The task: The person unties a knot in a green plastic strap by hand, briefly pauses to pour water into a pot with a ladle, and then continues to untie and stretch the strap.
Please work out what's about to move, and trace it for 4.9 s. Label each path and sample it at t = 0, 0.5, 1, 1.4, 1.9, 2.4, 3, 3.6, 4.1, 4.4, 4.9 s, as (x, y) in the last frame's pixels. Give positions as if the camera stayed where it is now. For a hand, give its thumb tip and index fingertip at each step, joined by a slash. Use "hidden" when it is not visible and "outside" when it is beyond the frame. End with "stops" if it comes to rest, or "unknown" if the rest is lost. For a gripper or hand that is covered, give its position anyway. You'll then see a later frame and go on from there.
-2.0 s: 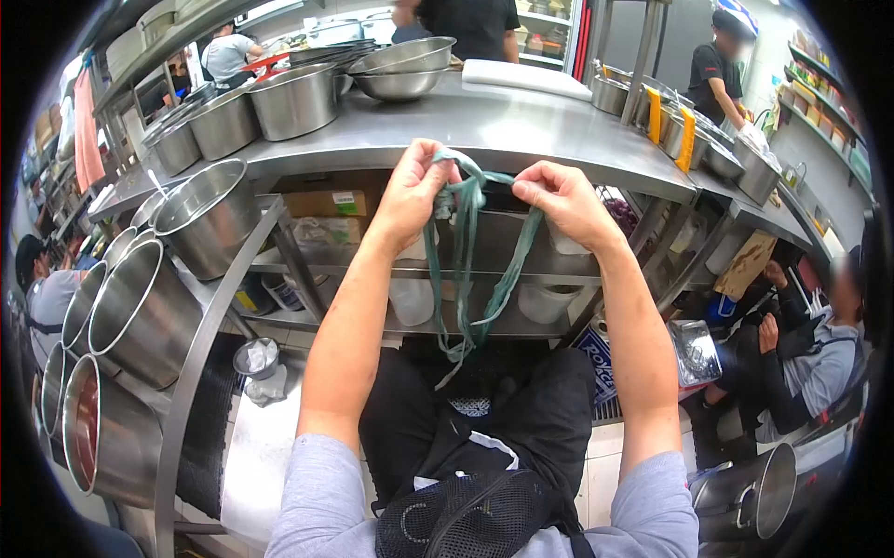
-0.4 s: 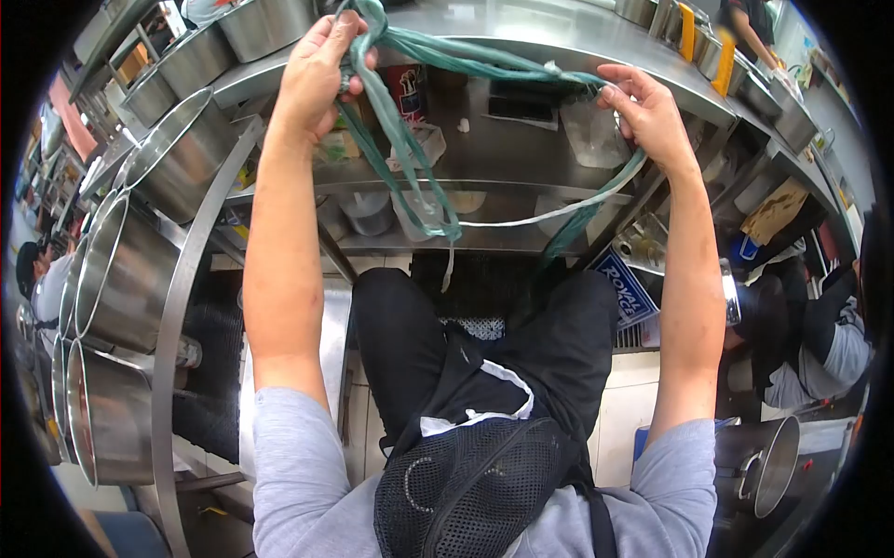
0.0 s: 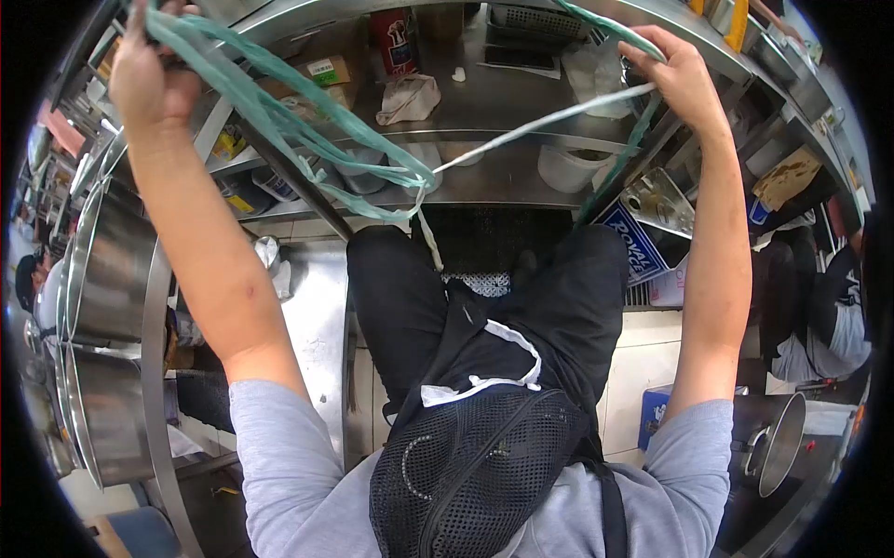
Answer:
green plastic strap: (335, 119) (356, 143) (428, 197) (443, 173) (514, 211) (508, 128) (500, 37) (480, 56) (478, 55) (440, 58) (451, 63)
right hand: (624, 46)/(624, 36) (631, 41)/(607, 23) (580, 66)/(581, 58) (543, 147)/(530, 95) (574, 51)/(568, 38) (553, 150)/(545, 105) (540, 31)/(528, 17) (516, 58)/(510, 49) (690, 44)/(681, 41) (778, 110)/(768, 101) (595, 132)/(567, 99)

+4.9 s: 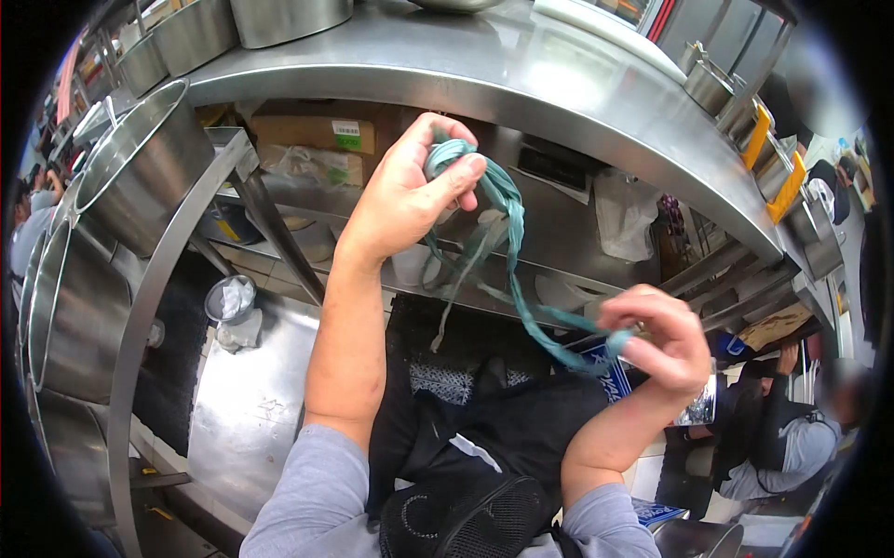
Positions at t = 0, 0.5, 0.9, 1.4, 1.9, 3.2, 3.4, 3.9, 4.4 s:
green plastic strap: (506, 223) (508, 230) (527, 215) (533, 238) (550, 251) (547, 264) (552, 271) (545, 260) (533, 270)
left hand: (483, 156)/(472, 143) (496, 179)/(480, 164) (508, 193)/(509, 166) (514, 183)/(506, 207) (539, 191)/(534, 178) (544, 226)/(547, 210) (557, 228)/(554, 218) (548, 214)/(544, 201) (539, 226)/(540, 216)
right hand: (628, 348)/(612, 300) (542, 237)/(548, 233) (590, 213)/(589, 194) (557, 215)/(554, 195) (547, 227)/(543, 221) (558, 242)/(562, 227) (573, 243)/(557, 235) (558, 226)/(574, 206) (554, 237)/(560, 225)

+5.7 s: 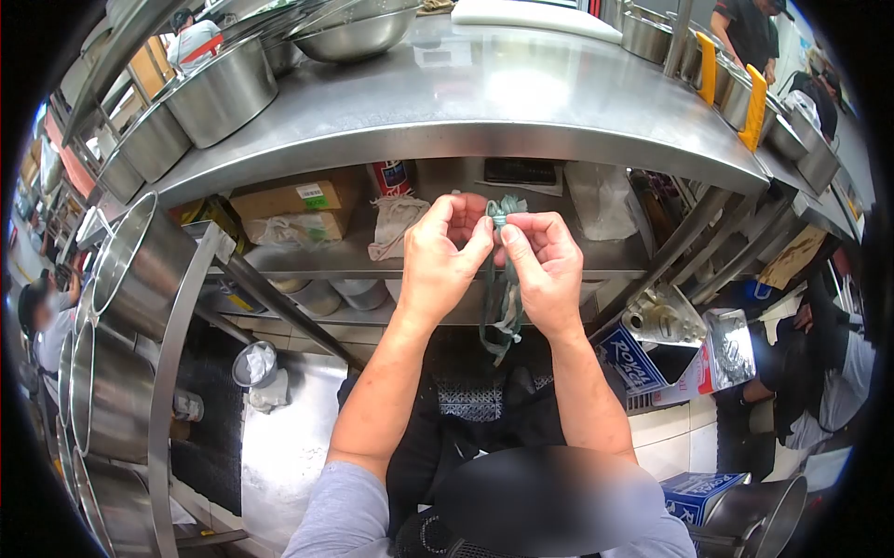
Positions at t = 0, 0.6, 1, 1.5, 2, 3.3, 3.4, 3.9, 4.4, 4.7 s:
green plastic strap: (500, 268) (486, 287) (472, 297) (469, 286) (463, 315) (467, 320) (459, 328) (374, 386) (358, 380) (412, 379)
left hand: (493, 221)/(483, 206) (473, 228)/(453, 202) (475, 236)/(457, 210) (474, 233)/(459, 203) (477, 250)/(470, 225) (479, 249)/(467, 216) (455, 253)/(441, 222) (317, 347)/(285, 331) (342, 363)/(311, 344) (388, 335)/(366, 300)
right hand: (508, 227)/(509, 219) (493, 240)/(494, 221) (489, 249)/(486, 230) (490, 241)/(494, 232) (481, 254)/(490, 242) (497, 251)/(494, 247) (477, 255)/(471, 242) (353, 316)/(335, 305) (364, 362)/(346, 349) (412, 333)/(403, 315)

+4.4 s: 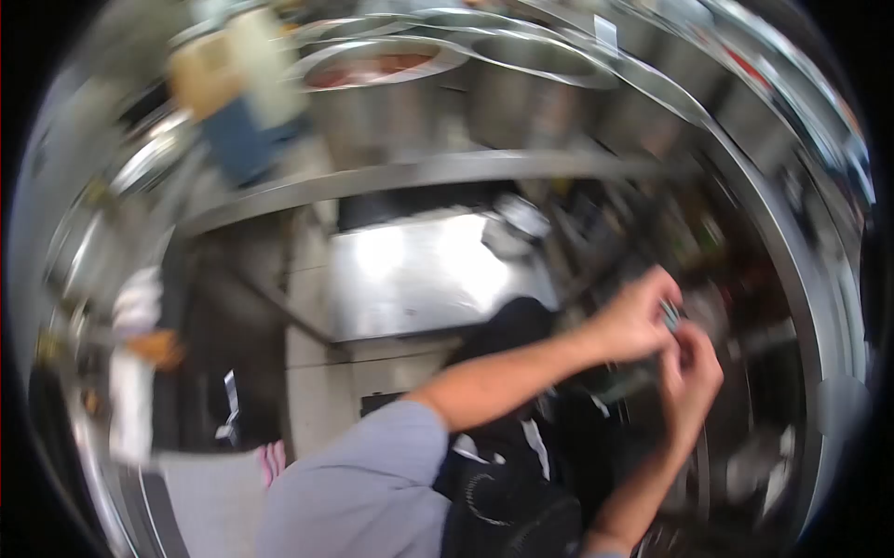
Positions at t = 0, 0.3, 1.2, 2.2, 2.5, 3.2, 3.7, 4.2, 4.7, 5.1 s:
green plastic strap: (657, 342) (661, 380) (653, 402) (633, 402) (633, 409) (620, 405) (627, 402) (628, 412) (635, 417) (627, 409)
left hand: (667, 326)/(671, 296) (687, 349)/(701, 324) (681, 388)/(704, 377) (658, 392)/(676, 383) (656, 396)/(670, 385) (654, 393)/(666, 381) (655, 384)/(665, 372) (659, 382)/(669, 371) (654, 389)/(676, 365) (650, 388)/(672, 369)
right hand: (674, 342)/(679, 325) (692, 366)/(703, 355) (680, 402)/(687, 400) (659, 403)/(666, 403) (654, 410)/(661, 407) (652, 403)/(661, 400) stops

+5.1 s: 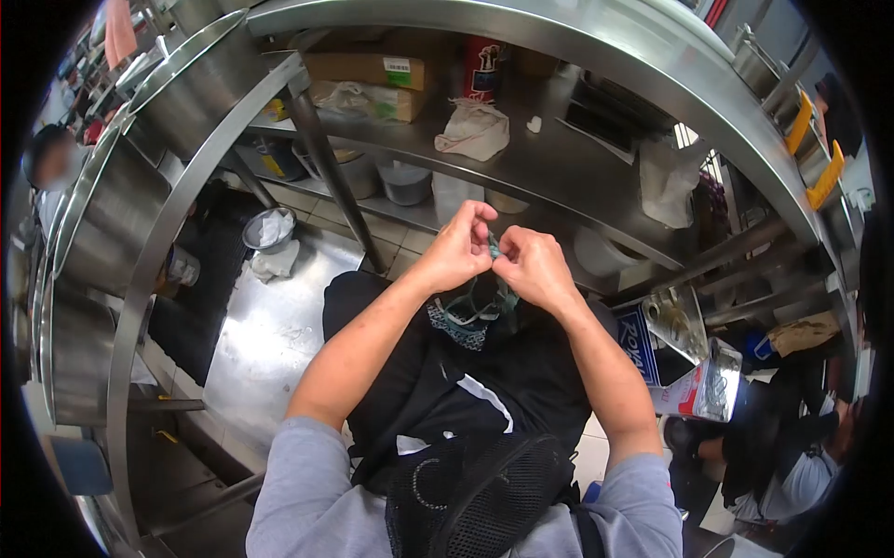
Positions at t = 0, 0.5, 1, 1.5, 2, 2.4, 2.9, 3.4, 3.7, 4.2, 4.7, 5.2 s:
green plastic strap: (489, 290) (479, 291) (486, 298) (480, 295) (485, 285) (477, 285) (471, 286) (409, 332) (372, 389) (346, 493) (309, 483) (306, 479)
left hand: (489, 252)/(491, 214) (482, 248)/(480, 224) (490, 256)/(490, 236) (486, 254)/(483, 235) (490, 243)/(489, 216) (489, 234)/(486, 207) (483, 236)/(479, 208) (381, 278)/(367, 252) (315, 350)/(305, 331) (330, 487)/(319, 470) (302, 489)/(291, 474) (303, 483)/(290, 468)
right hand: (505, 255)/(510, 245) (498, 259)/(498, 244) (504, 265)/(508, 257) (499, 270)/(502, 263) (508, 247)/(517, 241) (504, 243)/(512, 237) (499, 236)/(505, 230) (392, 279)/(395, 272) (323, 349)/(319, 343) unknown

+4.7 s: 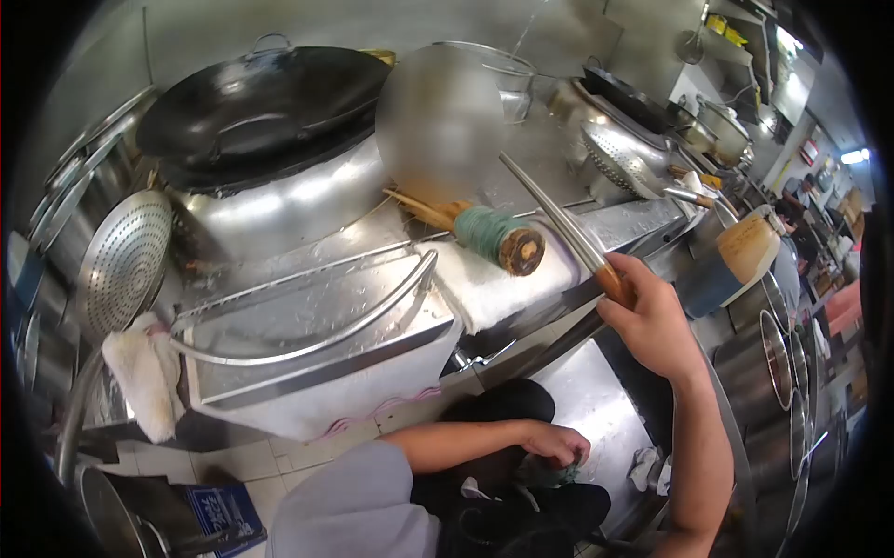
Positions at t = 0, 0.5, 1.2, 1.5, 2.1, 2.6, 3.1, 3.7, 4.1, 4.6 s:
green plastic strap: (562, 474) (558, 467) (563, 437) (565, 441) (571, 486) outside hidden hidden hidden hidden
metal ladle with wooden handle: (545, 209) (609, 100) (593, 38) (537, 30) (591, 199) (779, 511) hidden hidden hidden hidden
left hand: (561, 466)/(577, 467) (558, 462)/(574, 462) (558, 433)/(574, 430) (558, 438)/(576, 435) (575, 479)/(592, 475) (655, 546)/(673, 536) unknown
right hand: (609, 302)/(609, 259) (631, 148)/(630, 156) (596, 56)/(599, 58) (567, 68)/(568, 56) (586, 249)/(582, 231) unknown

